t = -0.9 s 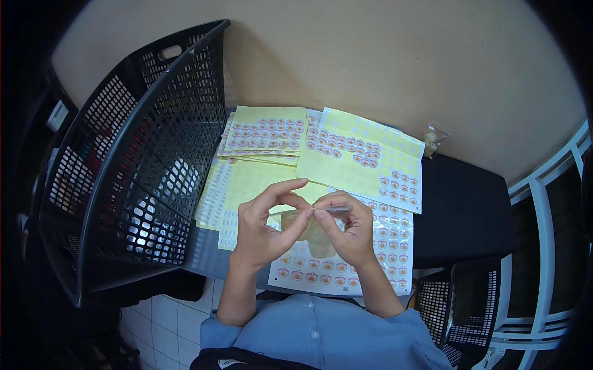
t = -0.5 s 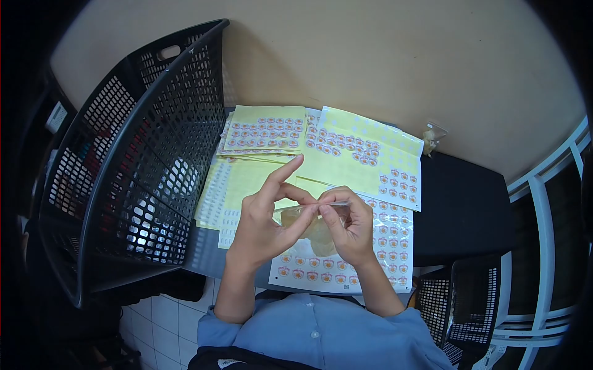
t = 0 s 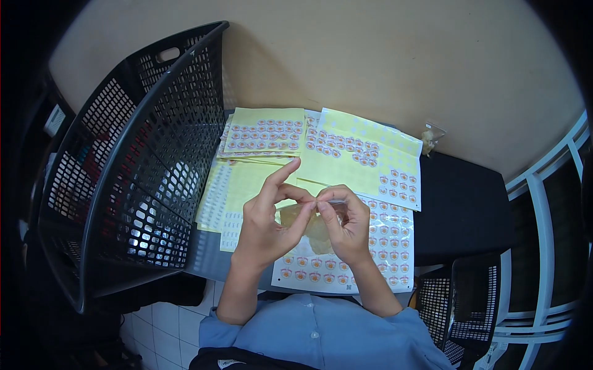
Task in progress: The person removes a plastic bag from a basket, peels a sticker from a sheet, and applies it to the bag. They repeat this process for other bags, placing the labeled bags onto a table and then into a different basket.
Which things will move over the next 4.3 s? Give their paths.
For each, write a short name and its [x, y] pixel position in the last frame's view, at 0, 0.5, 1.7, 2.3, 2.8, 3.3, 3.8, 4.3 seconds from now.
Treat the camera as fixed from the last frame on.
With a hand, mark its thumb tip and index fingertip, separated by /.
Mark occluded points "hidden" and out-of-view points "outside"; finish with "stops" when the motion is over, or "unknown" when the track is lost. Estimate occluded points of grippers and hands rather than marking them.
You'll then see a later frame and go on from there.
clear plastic bag with pale yellow contents: [313, 227] [318, 220] [325, 213] [312, 215] [311, 214] [324, 217] [274, 243] [234, 249]
left hand: [309, 205]/[296, 161] [314, 201]/[299, 154] [324, 198]/[302, 147] [291, 201]/[260, 152] [307, 201]/[274, 147] [316, 216]/[291, 164] [263, 240]/[264, 220] [212, 229]/[237, 224]
right hand: [320, 204]/[319, 200] [328, 201]/[328, 194] [339, 195]/[338, 192] [336, 200]/[343, 186] [319, 200]/[322, 198] [333, 210]/[335, 208] [352, 201]/[352, 202] [344, 158]/[342, 151]

